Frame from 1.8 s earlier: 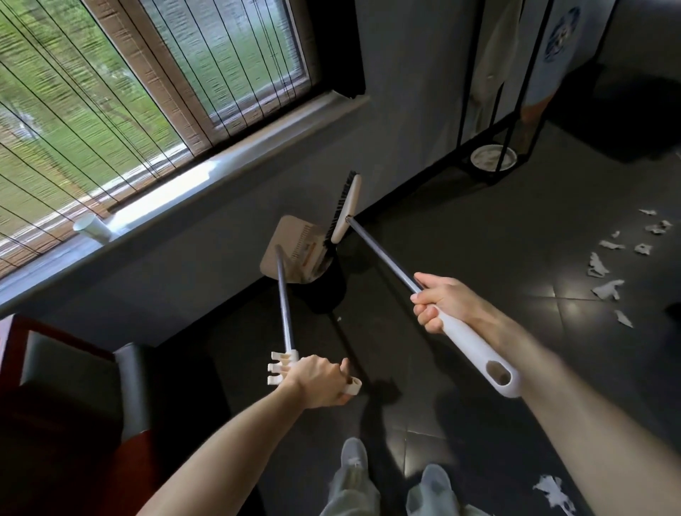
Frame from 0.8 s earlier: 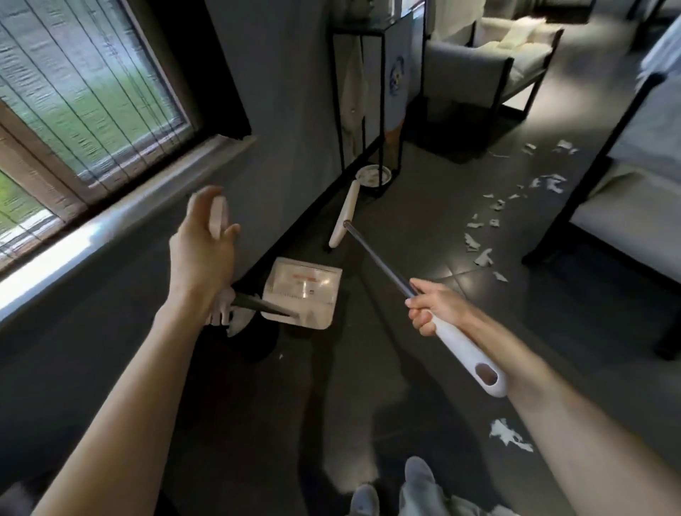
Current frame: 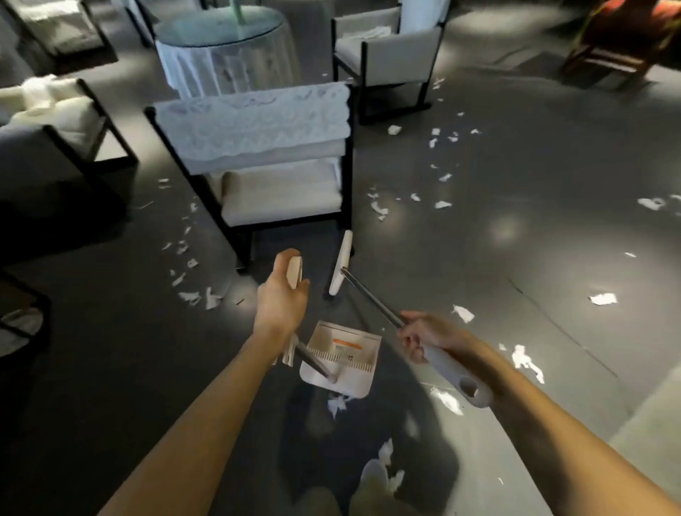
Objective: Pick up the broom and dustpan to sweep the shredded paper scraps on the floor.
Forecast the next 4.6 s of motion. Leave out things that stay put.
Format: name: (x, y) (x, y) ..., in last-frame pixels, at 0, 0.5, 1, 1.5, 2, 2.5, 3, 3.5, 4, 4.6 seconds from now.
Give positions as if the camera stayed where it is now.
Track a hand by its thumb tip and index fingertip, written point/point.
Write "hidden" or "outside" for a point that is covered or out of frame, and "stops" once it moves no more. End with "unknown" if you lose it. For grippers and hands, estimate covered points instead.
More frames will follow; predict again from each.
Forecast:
white-handled broom: (392, 315) (499, 183) (538, 99) (571, 46) (576, 12) outside outside outside outside outside
long-handled beige dustpan: (332, 362) (441, 197) (491, 107) (537, 52) (550, 22) outside outside outside outside outside
left hand: (302, 277)/(299, 254) (440, 142)/(443, 127) (501, 66)/(500, 57) (531, 20)/(528, 12) outside outside outside outside outside outside
right hand: (398, 340)/(392, 320) (503, 201)/(501, 192) (538, 109)/(540, 103) (574, 54)/(571, 49) (580, 15)/(575, 16) outside outside outside outside outside

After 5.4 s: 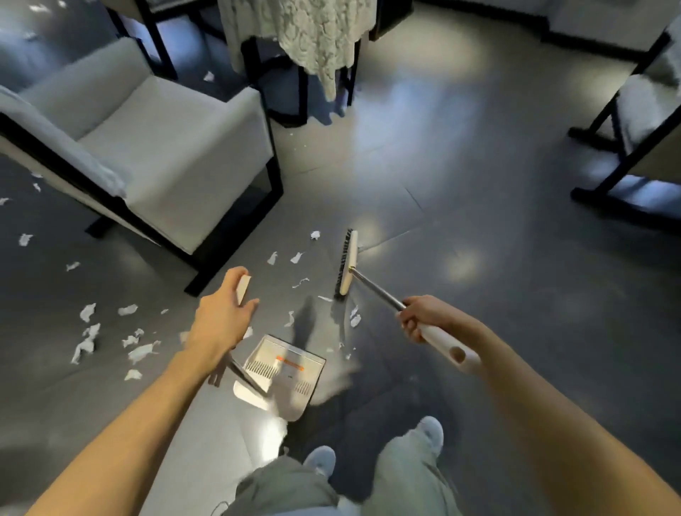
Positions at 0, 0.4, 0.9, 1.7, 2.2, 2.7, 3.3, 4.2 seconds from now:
white-handled broom: (392, 299) (442, 228) (379, 191) (368, 262) (409, 257) (377, 326) (389, 377) (337, 333)
long-handled beige dustpan: (272, 378) (365, 298) (341, 221) (322, 317) (321, 363) (287, 392) (260, 429) (280, 446)
left hand: (256, 298)/(249, 275) (315, 240)/(304, 222) (294, 191)/(289, 174) (254, 291)/(244, 275) (258, 366)/(249, 345) (243, 378)/(238, 362) (216, 412)/(214, 395) (234, 432)/(224, 417)
right hand: (400, 322)/(394, 318) (456, 245)/(448, 244) (391, 211)/(390, 212) (390, 267)/(382, 270) (425, 272)/(428, 278) (405, 342)/(398, 343) (406, 424)/(397, 402) (363, 363)/(353, 353)

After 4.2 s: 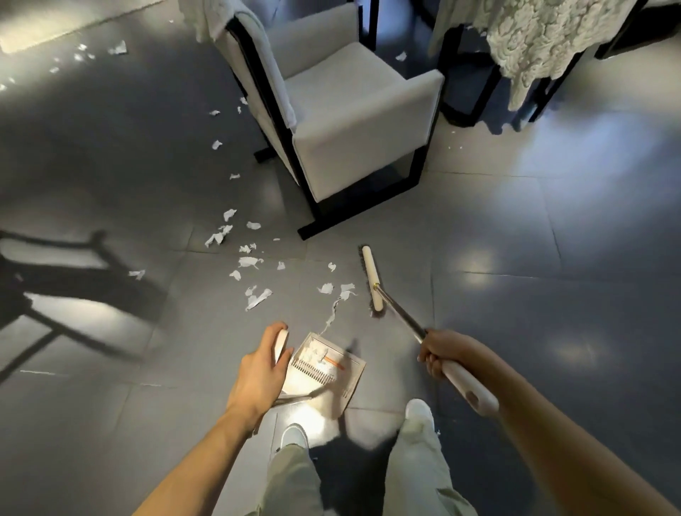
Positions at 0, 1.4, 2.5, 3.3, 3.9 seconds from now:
white-handled broom: (410, 321) (444, 274) (429, 325) (368, 280) (300, 199)
long-handled beige dustpan: (317, 378) (372, 354) (378, 402) (327, 347) (248, 271)
left hand: (290, 343)/(289, 327) (317, 342)/(305, 331) (319, 358)/(308, 345) (256, 332)/(243, 322) (175, 265)/(164, 255)
right hand: (421, 361)/(415, 348) (479, 292)/(460, 291) (467, 354)/(446, 340) (401, 301)/(377, 285) (326, 207)/(315, 206)

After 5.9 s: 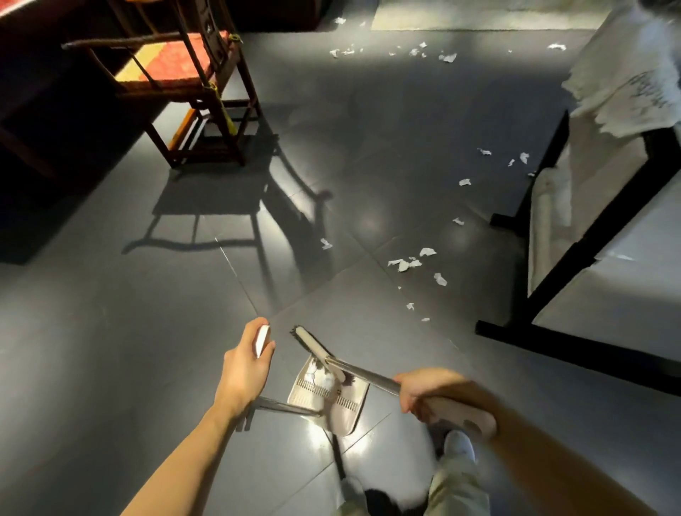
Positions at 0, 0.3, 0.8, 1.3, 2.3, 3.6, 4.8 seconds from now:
white-handled broom: (378, 380) (417, 349) (505, 278) (474, 282) (487, 222) (351, 168) (348, 140)
long-handled beige dustpan: (321, 399) (333, 372) (392, 300) (416, 267) (380, 259) (289, 188) (280, 151)
bunch of white paper scraps: (321, 375) (336, 355) (366, 326) (378, 312) (348, 306) (307, 260) (302, 243)
left hand: (269, 342)/(268, 325) (289, 321)/(290, 304) (365, 256)/(366, 242) (392, 217)/(390, 206) (334, 219)/(332, 208) (261, 158)/(260, 150) (252, 127)/(252, 122)
right hand: (401, 409)/(392, 407) (445, 386)/(435, 365) (525, 309)/(513, 305) (492, 305)/(491, 295) (495, 241)/(491, 243) (365, 179)/(358, 176) (356, 150)/(351, 151)

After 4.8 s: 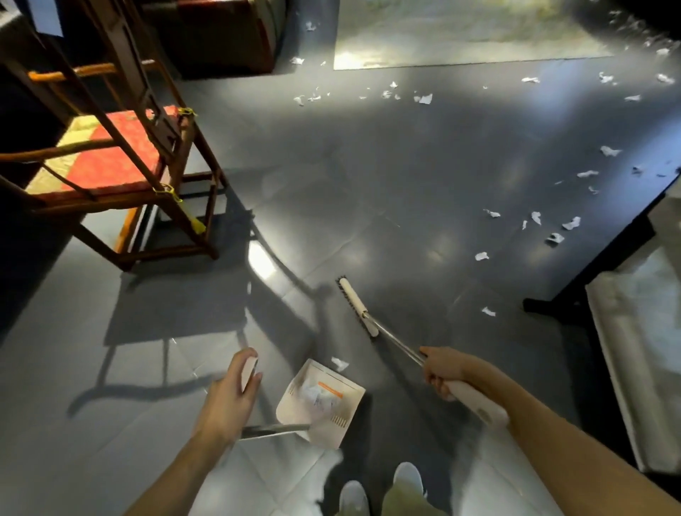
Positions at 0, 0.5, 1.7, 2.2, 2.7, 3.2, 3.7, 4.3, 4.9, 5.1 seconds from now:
white-handled broom: (406, 348) (359, 414) (559, 294) (534, 256) (566, 199) (562, 208) (551, 180) (605, 151) (601, 133) (574, 130)
long-handled beige dustpan: (313, 409) (294, 431) (470, 260) (469, 235) (495, 182) (514, 161) (509, 139) (520, 104) (545, 92) (547, 83)
bunch of white paper scraps: (317, 394) (299, 415) (475, 251) (474, 225) (500, 175) (518, 157) (515, 135) (526, 100) (550, 90) (553, 81)
left hand: (260, 371)/(257, 356) (235, 390)/(232, 373) (458, 221)/(458, 212) (464, 199)/(466, 193) (485, 155)/(490, 145) (502, 134)/(503, 130) (509, 116)/(516, 106) (516, 82)/(523, 75) (539, 67)/(543, 64) (548, 65)/(557, 55)
right hand: (430, 378)/(414, 363) (385, 437)/(380, 434) (575, 326)/(563, 321) (552, 275)/(533, 272) (574, 216)/(567, 214) (564, 218)/(562, 224) (567, 188)/(552, 191) (602, 161)/(604, 164) (603, 144)/(596, 142) (579, 135)/(568, 139)

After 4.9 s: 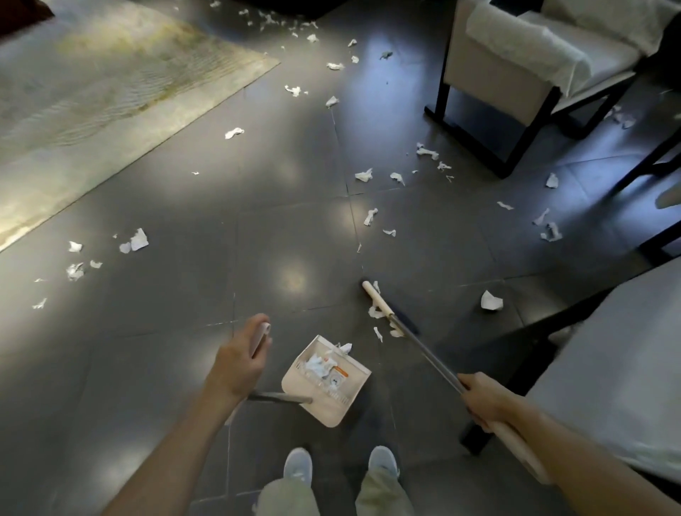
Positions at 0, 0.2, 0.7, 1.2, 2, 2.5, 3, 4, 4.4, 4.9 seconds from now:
white-handled broom: (438, 364) (408, 396) (376, 369) (316, 323) (468, 314) (564, 299) (522, 271) outside outside outside
long-handled beige dustpan: (319, 384) (309, 372) (241, 376) (208, 343) (328, 268) (447, 229) (464, 207) (655, 112) outside outside
bunch of white paper scraps: (322, 369) (315, 358) (248, 359) (214, 329) (335, 258) (454, 222) (475, 203) (664, 107) outside outside
left hand: (269, 340)/(270, 321) (278, 319)/(279, 302) (219, 327)/(216, 313) (180, 295)/(181, 282) (320, 227)/(320, 218) (444, 193)/(451, 183) (462, 171)/(472, 163) (642, 97)/(665, 83) outside outside
right hand: (464, 398)/(455, 402) (434, 429)/(417, 428) (401, 409)/(385, 386) (325, 349)/(322, 349) (469, 342)/(480, 318) (563, 325)/(563, 323) (541, 292)/(525, 282) outside outside outside

